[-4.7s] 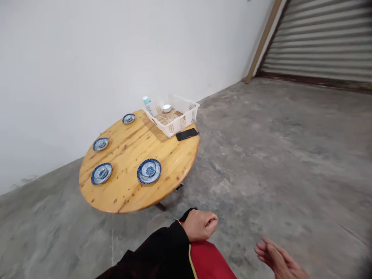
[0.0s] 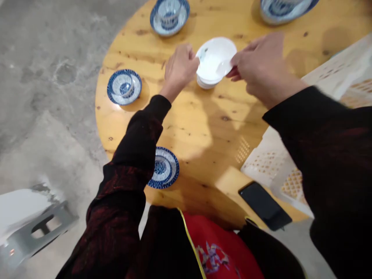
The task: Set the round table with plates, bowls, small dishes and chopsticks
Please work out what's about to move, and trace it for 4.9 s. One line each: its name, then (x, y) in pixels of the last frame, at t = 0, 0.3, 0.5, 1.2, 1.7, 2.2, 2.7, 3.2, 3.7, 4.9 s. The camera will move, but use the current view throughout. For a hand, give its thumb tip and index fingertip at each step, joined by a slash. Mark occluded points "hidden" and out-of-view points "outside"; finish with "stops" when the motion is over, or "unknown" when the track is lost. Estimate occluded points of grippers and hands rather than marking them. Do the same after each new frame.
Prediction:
small white dish with green motif: (216, 59) (208, 106) (205, 161) (191, 187) stops
right hand: (228, 65)/(228, 68) (225, 112)/(226, 122) (217, 164)/(221, 168) (199, 192)/(202, 193) (197, 193)/(201, 195) (197, 195)/(200, 195) (195, 195)/(199, 196) (206, 212)/(207, 214) (203, 237)/(202, 235) (93, 178)/(94, 179)

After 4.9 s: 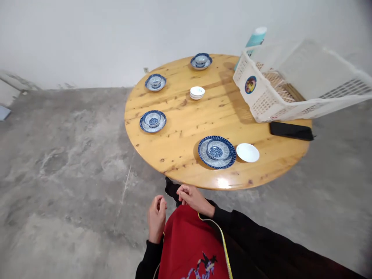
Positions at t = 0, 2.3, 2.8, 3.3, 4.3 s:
small white dish with green motif: hidden hidden (185, 111) (162, 140) (161, 141)
left hand: (165, 199)/(166, 199) (147, 129)/(147, 136) (152, 136)/(152, 140) (149, 131)/(150, 138) (147, 126)/(146, 131)

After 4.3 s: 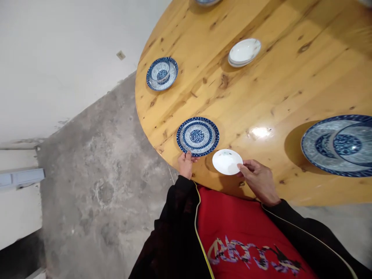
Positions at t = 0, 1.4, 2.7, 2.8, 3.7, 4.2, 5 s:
small white dish with green motif: (227, 162) (224, 157) (227, 154) (227, 155) (223, 154) (225, 154) (225, 157)
left hand: (192, 148)/(192, 154) (191, 146)/(189, 151) (188, 153)/(194, 159) (189, 153)/(195, 160) (199, 152)/(201, 157) (204, 152)/(205, 157) (195, 104)/(197, 111)
right hand: (238, 164)/(239, 167) (236, 160)/(235, 162) (237, 158)/(238, 160) (237, 158)/(238, 160) (238, 159)/(236, 160) (239, 159)/(237, 162) (262, 77)/(258, 80)

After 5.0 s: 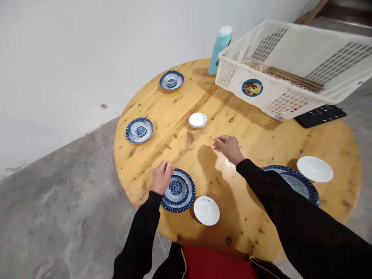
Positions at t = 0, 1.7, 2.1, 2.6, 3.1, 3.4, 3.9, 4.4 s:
left hand: (171, 163)/(173, 168) (162, 150)/(164, 149) (120, 186)/(124, 183) (126, 275)/(131, 265) (117, 270)/(124, 259) (62, 250)/(73, 242) (83, 175)/(91, 172) (103, 131)/(109, 133)

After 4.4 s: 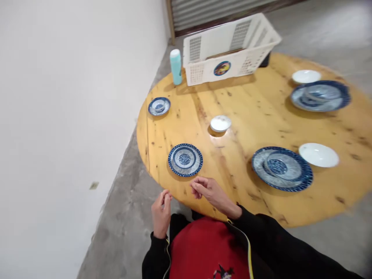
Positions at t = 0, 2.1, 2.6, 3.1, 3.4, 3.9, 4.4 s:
small white dish with patterned rim: hidden (233, 152) (220, 178) (216, 178) (210, 176) (209, 168) (209, 167)
left hand: (168, 194)/(170, 191) (199, 130)/(196, 133) (176, 148)/(172, 152) (174, 148)/(169, 149) (172, 146)/(166, 147) (168, 144)/(168, 148) (167, 145)/(168, 149)
right hand: (191, 182)/(194, 190) (237, 161)/(237, 160) (221, 186)/(224, 187) (217, 186)/(219, 187) (213, 185)/(215, 185) (212, 177)/(213, 177) (212, 176)/(213, 176)

